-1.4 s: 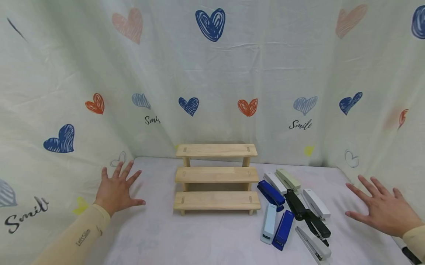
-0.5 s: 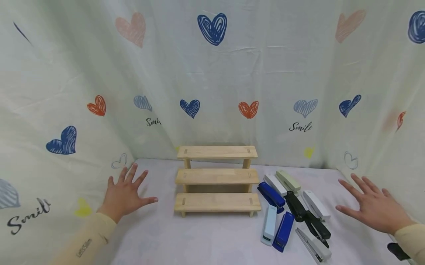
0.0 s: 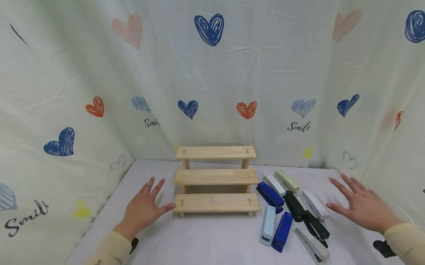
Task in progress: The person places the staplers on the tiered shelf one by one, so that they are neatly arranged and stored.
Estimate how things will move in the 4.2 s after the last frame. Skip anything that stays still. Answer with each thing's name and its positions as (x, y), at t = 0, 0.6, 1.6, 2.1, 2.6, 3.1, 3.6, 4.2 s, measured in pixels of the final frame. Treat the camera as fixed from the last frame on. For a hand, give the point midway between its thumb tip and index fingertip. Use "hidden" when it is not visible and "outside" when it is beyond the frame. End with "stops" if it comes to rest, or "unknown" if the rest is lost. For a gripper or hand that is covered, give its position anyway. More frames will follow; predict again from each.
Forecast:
left hand: (165, 193) (177, 200) (179, 182) (180, 180) stops
right hand: (329, 193) (327, 193) (323, 196) (317, 198) (313, 205) (314, 206) (315, 206) (318, 205)

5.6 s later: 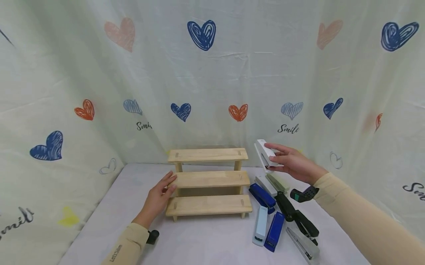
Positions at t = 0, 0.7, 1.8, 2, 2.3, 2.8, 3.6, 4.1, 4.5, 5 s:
white stapler: (266, 155) (214, 148) (188, 153) stops
right hand: (266, 152) (211, 142) (184, 148) (183, 148) (182, 148) (183, 148) (234, 158) (295, 197) (303, 218) (306, 224)

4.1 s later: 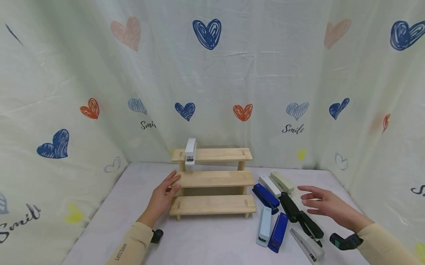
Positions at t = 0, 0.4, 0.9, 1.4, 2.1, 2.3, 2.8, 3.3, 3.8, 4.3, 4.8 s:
black stapler: (310, 227) (310, 227) (310, 228) (310, 228) (310, 228) (310, 228) (316, 222) (306, 189) (264, 161) (223, 154) (212, 154)
right hand: (299, 198) (308, 219) (310, 225) (311, 227) (311, 230) (312, 229) (319, 222) (306, 186) (264, 157) (221, 148) (207, 147)

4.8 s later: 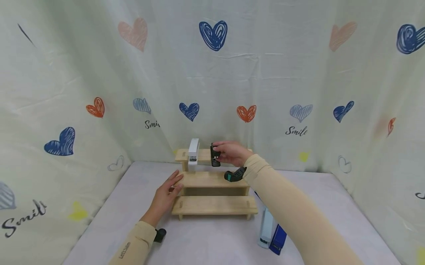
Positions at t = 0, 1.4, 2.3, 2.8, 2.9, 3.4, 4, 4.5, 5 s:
right hand: (211, 148) (210, 148) (254, 156) (294, 191) (297, 196) (295, 208) stops

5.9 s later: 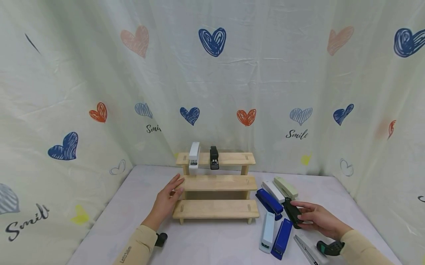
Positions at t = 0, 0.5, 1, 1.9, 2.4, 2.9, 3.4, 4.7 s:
black stapler: (292, 213) (294, 214) (295, 215) (304, 210) (298, 185) (273, 162) (250, 155) (237, 155)
right hand: (294, 213) (296, 214) (298, 215) (306, 211) (300, 183) (275, 160) (251, 152) (236, 151)

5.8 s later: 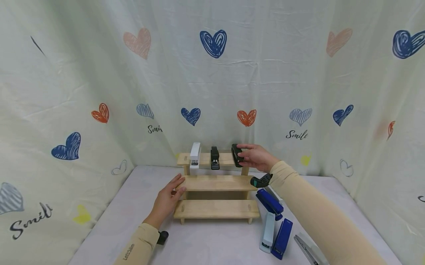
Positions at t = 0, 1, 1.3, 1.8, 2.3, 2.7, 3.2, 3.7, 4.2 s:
right hand: (236, 151) (277, 176) (292, 184) (293, 186) (288, 187) stops

